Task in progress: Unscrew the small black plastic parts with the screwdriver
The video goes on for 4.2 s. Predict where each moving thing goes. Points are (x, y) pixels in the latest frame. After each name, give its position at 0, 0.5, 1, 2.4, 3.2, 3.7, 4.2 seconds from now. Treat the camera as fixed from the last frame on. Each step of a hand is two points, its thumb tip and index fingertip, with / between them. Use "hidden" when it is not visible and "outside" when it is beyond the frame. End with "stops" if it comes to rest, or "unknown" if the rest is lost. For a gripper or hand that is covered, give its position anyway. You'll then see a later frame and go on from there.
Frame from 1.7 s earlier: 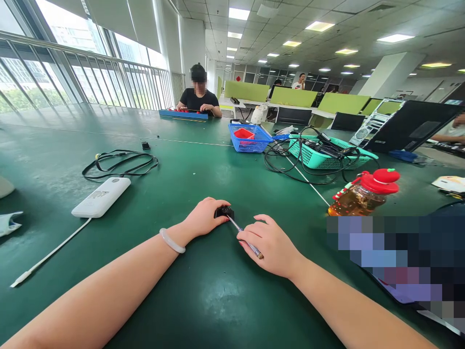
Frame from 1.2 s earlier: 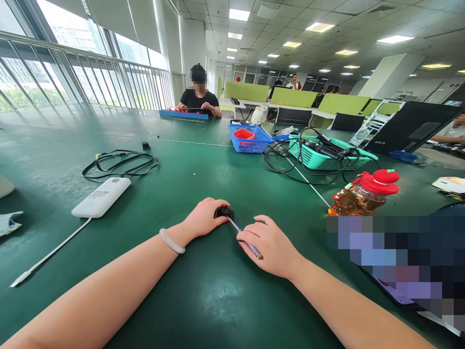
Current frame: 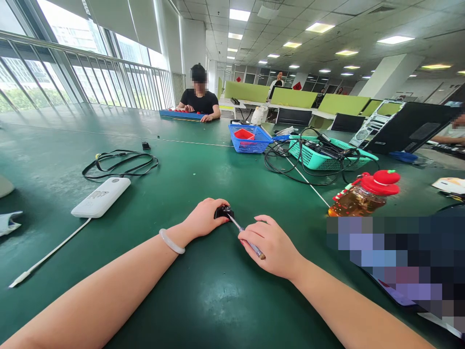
clear-handled screwdriver: (248, 238) (247, 237) (248, 237) (249, 230) (251, 223) (254, 223) (254, 230)
right hand: (245, 239)/(240, 241) (246, 239)/(240, 241) (246, 239)/(241, 241) (247, 234)/(239, 233) (250, 228)/(241, 227) (252, 226)/(245, 224) (253, 232)/(245, 232)

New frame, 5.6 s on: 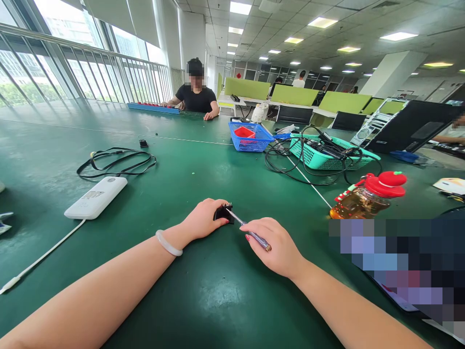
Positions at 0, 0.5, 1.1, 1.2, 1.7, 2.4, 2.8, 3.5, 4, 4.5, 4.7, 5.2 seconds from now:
clear-handled screwdriver: (249, 230) (255, 221) (259, 213) (260, 213) (264, 212) (257, 223) (250, 229) (255, 227) (254, 228) (254, 226) stops
right hand: (250, 235)/(241, 231) (254, 225)/(247, 222) (264, 212)/(258, 210) (264, 211)/(258, 210) (261, 215)/(258, 209) (254, 221)/(248, 223) (247, 235)/(239, 230) (251, 228)/(245, 228) (251, 229)/(246, 225) (253, 227)/(252, 220) (255, 226)/(257, 214) (260, 229)/(251, 215)

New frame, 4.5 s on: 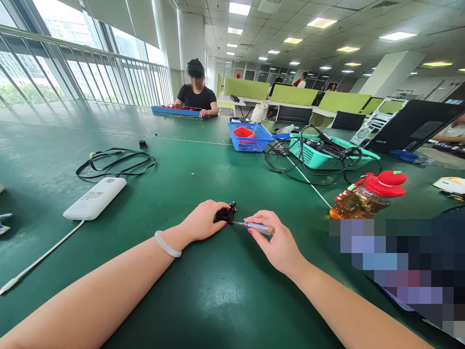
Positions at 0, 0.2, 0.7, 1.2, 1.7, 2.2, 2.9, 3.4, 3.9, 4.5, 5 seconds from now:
clear-handled screwdriver: (254, 226) (254, 224) (251, 225) (251, 225) (254, 223) (252, 224) (252, 225) (252, 225) (253, 225) (252, 225) (244, 234)
right hand: (252, 228)/(251, 220) (254, 226)/(256, 214) (260, 229)/(250, 216) (259, 227)/(250, 215) (261, 224)/(253, 211) (260, 228)/(251, 215) (260, 228)/(250, 215) (260, 228)/(250, 216) (260, 229)/(250, 216) (259, 229)/(249, 216) (250, 236)/(239, 232)

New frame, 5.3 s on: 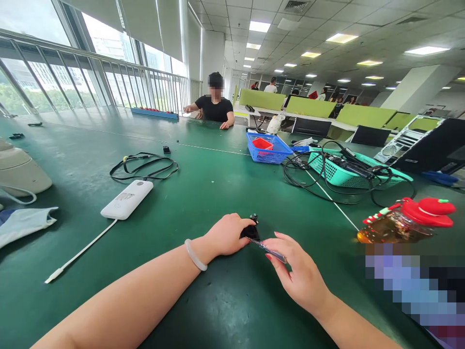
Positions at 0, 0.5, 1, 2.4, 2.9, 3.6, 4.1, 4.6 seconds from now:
clear-handled screwdriver: (270, 251) (274, 253) (279, 244) (314, 328) (310, 300) (307, 270) (289, 227) (295, 230)
left hand: (250, 240)/(256, 225) (248, 240)/(257, 228) (252, 240)/(258, 226) (238, 216)/(242, 214) (238, 217)/(242, 214) (242, 217)/(243, 217) (261, 241)/(265, 224) (262, 243)/(263, 231)
right hand: (273, 253)/(264, 247) (274, 256)/(269, 248) (284, 247)/(278, 239) (306, 346)/(295, 333) unknown

